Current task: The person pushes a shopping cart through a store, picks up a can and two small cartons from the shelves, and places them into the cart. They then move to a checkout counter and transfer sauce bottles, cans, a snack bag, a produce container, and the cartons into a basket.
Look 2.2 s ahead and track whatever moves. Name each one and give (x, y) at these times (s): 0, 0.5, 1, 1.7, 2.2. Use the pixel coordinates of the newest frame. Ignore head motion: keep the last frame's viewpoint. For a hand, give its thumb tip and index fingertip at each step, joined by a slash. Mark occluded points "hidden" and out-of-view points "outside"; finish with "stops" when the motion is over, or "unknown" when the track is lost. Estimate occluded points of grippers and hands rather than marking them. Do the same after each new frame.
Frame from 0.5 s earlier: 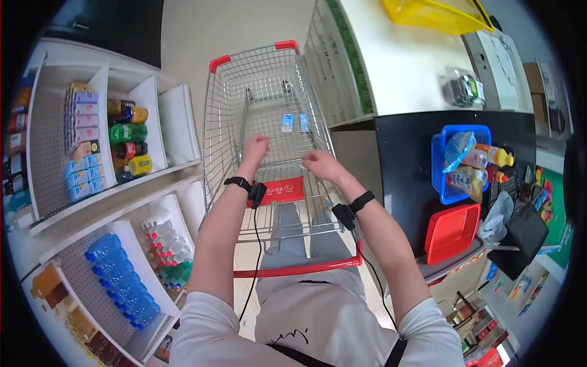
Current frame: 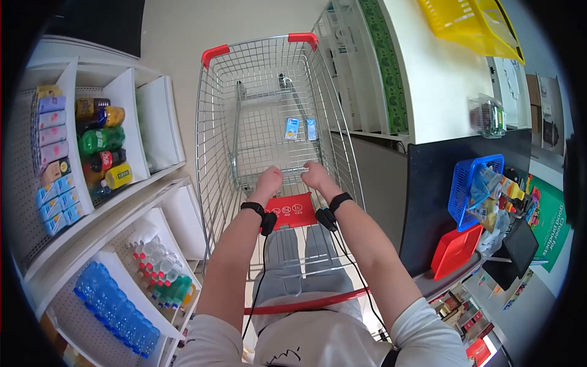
small light blue carton: (292, 128) (292, 128) (291, 133) (306, 146) (437, 110)
small light blue carton: (312, 129) (312, 129) (310, 145) (384, 191) (456, 141)
left hand: (281, 175)/(279, 173) (293, 147)/(290, 141) (293, 141)/(294, 143) (304, 159)/(304, 152) (445, 130)/(436, 119)
right hand: (303, 175)/(304, 166) (304, 146)/(307, 133) (302, 150)/(302, 150) (392, 206)/(385, 195) (451, 151)/(459, 154)

